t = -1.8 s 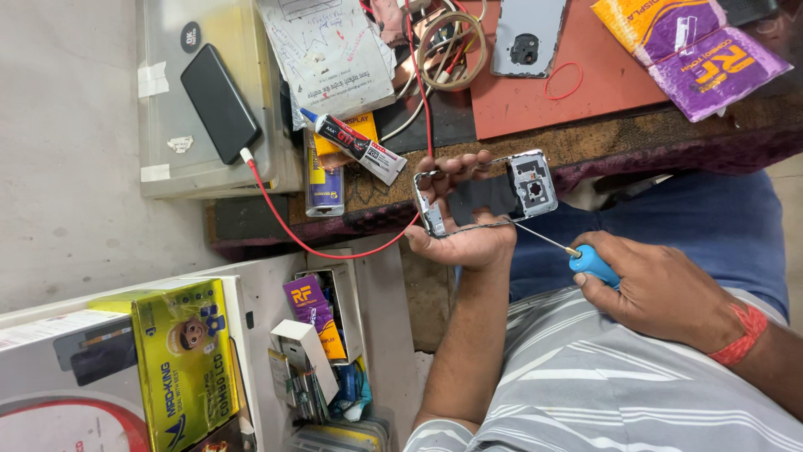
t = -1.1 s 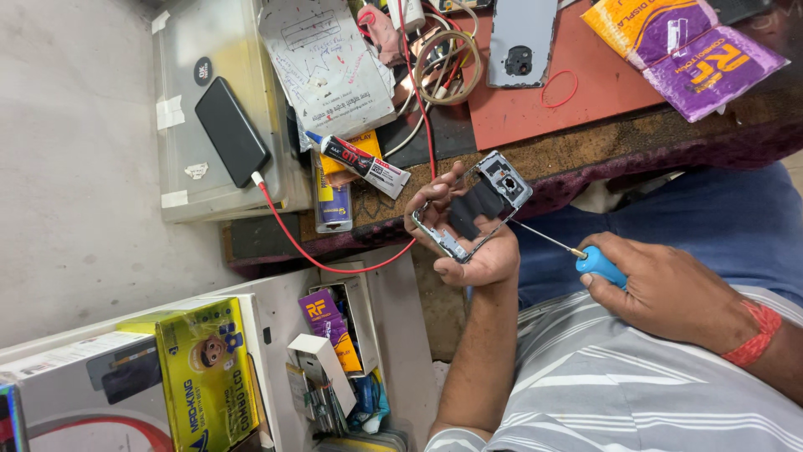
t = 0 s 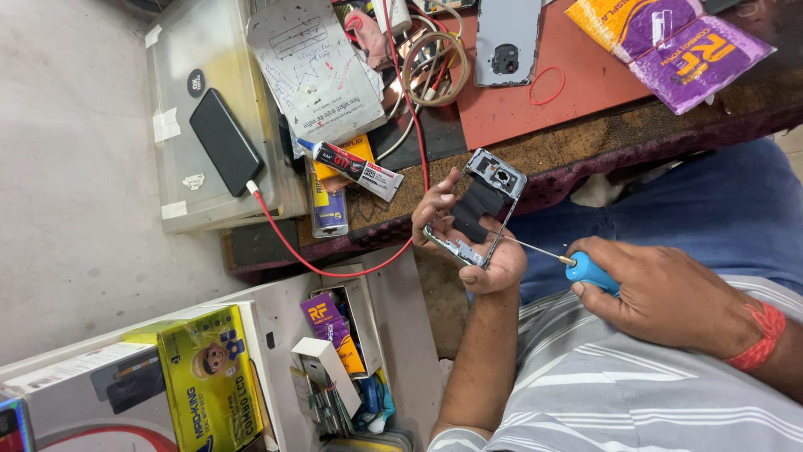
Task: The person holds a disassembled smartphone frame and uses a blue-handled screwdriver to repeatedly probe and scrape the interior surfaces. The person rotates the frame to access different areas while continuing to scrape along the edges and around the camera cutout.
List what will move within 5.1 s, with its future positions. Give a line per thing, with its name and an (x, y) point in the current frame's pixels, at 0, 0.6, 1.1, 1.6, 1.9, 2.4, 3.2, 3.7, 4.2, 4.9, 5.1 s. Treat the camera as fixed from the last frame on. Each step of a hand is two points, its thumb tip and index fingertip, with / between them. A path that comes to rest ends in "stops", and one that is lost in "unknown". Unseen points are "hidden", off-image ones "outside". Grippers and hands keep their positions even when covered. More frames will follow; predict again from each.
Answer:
blue-handled screwdriver: (586, 269) (590, 262) (591, 271) (594, 270) (592, 278) (592, 277) (594, 267) (604, 272) (605, 268) (601, 273) (601, 274)
left hand: (463, 273)/(432, 207) (465, 272)/(436, 207) (469, 268)/(439, 210) (482, 268)/(439, 213) (481, 267)/(438, 212) (491, 264)/(448, 209) (488, 262)/(451, 208) (490, 268)/(450, 209) (484, 257)/(447, 204) (491, 265)/(449, 210) (487, 263)/(448, 210)
right hand: (573, 293)/(570, 248) (579, 283)/(578, 247) (579, 300)/(573, 255) (581, 296)/(578, 249) (581, 301)/(576, 255) (580, 301)/(574, 255) (584, 290)/(580, 253) (592, 296)/(590, 254) (593, 290)/(591, 249) (590, 296)/(586, 253) (589, 298)/(586, 255)

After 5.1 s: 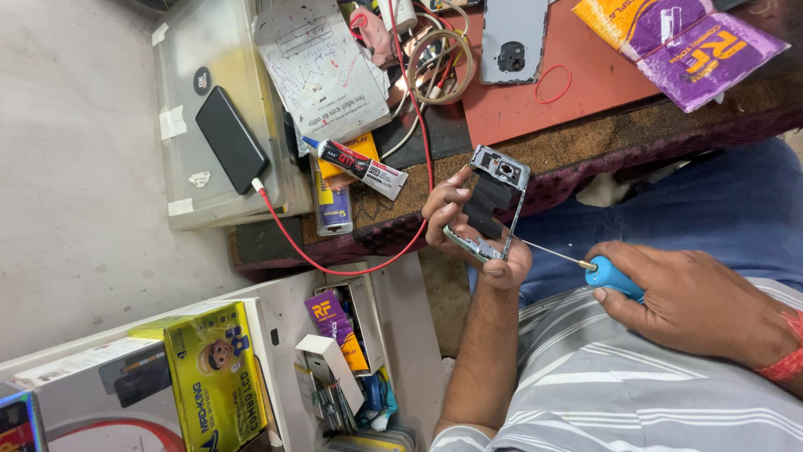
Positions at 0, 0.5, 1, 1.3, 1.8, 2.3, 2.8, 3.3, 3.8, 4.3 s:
blue-handled screwdriver: (606, 274) (601, 268) (594, 271) (595, 275) (596, 267) (596, 261) (604, 258) (602, 265) (602, 258) (600, 251)
right hand: (594, 298)/(592, 255) (589, 295)/(585, 249) (582, 295)/(579, 252) (584, 297)/(581, 255) (586, 294)/(581, 250) (584, 285)/(582, 247) (589, 279)/(588, 240) (591, 286)/(590, 245) (590, 279)/(588, 240) (587, 270)/(587, 234)

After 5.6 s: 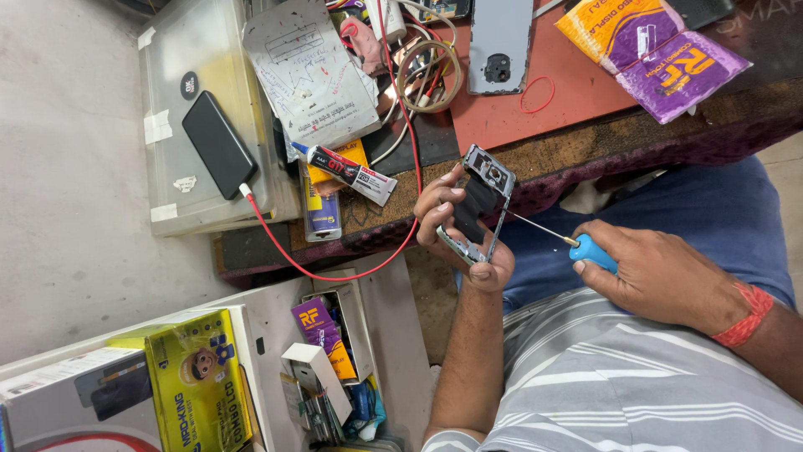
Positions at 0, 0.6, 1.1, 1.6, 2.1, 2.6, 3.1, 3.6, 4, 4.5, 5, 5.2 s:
blue-handled screwdriver: (588, 251) (593, 250) (592, 252) (596, 246) (595, 247) (597, 247) (594, 249) (586, 247) (589, 236) (579, 258) (574, 277) (572, 277)
left hand: (474, 264)/(447, 206) (479, 267)/(450, 204) (477, 258)/(445, 202) (475, 262)/(445, 203) (475, 260)/(445, 201) (473, 261)/(446, 202) (475, 259)/(445, 201) (475, 263)/(448, 201) (474, 261)/(445, 202) (465, 266)/(436, 205) (463, 273)/(427, 211) (468, 271)/(430, 210)
right hand: (576, 269)/(576, 233) (579, 267)/(582, 236) (580, 270)/(580, 233) (580, 262)/(583, 230) (580, 263)/(582, 229) (584, 266)/(584, 232) (579, 265)/(580, 231) (573, 264)/(572, 229) (572, 250)/(577, 227) (567, 273)/(562, 242) (564, 298)/(554, 259) (563, 298)/(552, 260)

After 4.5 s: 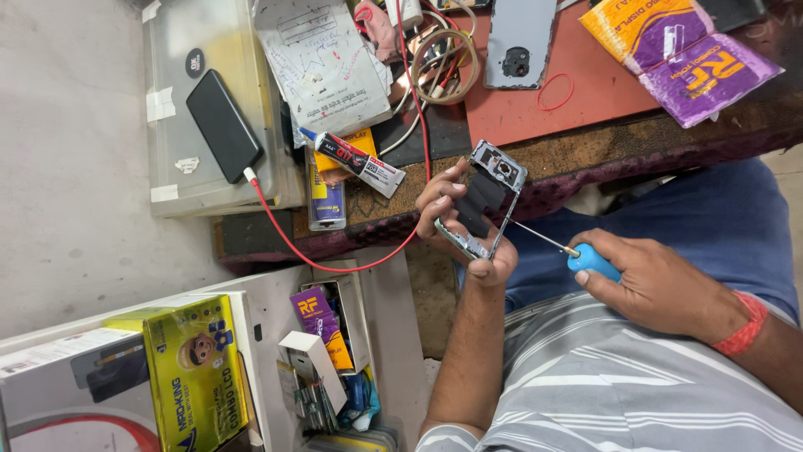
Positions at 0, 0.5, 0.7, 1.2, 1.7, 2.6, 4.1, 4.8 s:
disassembled smartphone frame: (482, 201) (479, 202) (479, 203) (478, 206) (525, 187) (457, 172) (439, 184) (443, 182)
blue-handled screwdriver: (587, 261) (580, 280) (579, 280) (574, 284) (585, 199) (582, 262) stops
left hand: (474, 265)/(446, 200) (471, 272)/(437, 206) (477, 269)/(440, 205) (477, 272)/(435, 207) (507, 300)/(488, 208) (411, 179)/(463, 132) (396, 213)/(422, 151) (396, 206)/(424, 150)
right hand: (574, 276)/(569, 244) (570, 301)/(561, 261) (569, 301)/(559, 262) (572, 302)/(561, 269) (551, 209)/(556, 171) (580, 275)/(569, 237) (574, 276)/(569, 244) (571, 274)/(566, 239)

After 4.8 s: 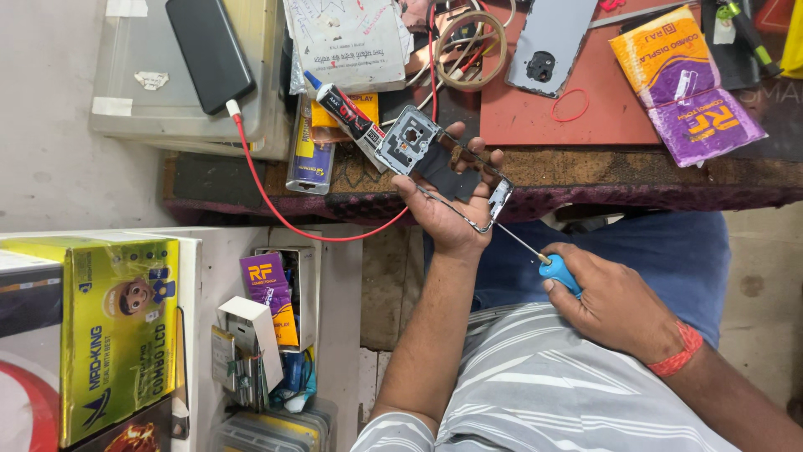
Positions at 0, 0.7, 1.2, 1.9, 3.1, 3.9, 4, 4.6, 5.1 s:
blue-handled screwdriver: (556, 270) (554, 275) (550, 275) (560, 263) (555, 265) (561, 259) (565, 253) (566, 251) (577, 262)
left hand: (390, 183)/(429, 132) (391, 185)/(431, 133) (389, 176)/(434, 130) (388, 172)/(437, 127) (382, 172)/(430, 126) (380, 169)/(432, 126) (381, 168)/(432, 125) (389, 153)/(447, 119) (401, 143)/(468, 126)
right hand: (546, 284)/(547, 250) (546, 289)/(541, 254) (544, 289)/(541, 256) (550, 278)/(551, 248) (546, 279)/(545, 252) (552, 270)/(553, 246) (551, 266)/(555, 238) (556, 266)/(561, 231) (567, 276)/(570, 241)

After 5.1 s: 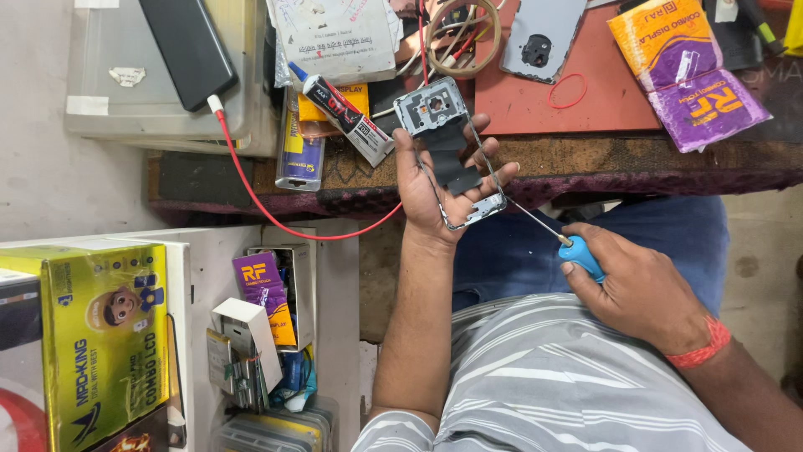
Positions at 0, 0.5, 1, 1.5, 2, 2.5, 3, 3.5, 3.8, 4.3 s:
blue-handled screwdriver: (577, 252) (575, 260) (573, 259) (572, 261) (566, 257) (565, 258) (564, 257) stops
right hand: (567, 267)/(570, 231) (566, 273)/(564, 239) (563, 272)/(563, 238) (564, 275)/(563, 243) (557, 271)/(557, 237) (556, 272)/(556, 238) (555, 274)/(555, 238) (554, 273)/(552, 238) stops

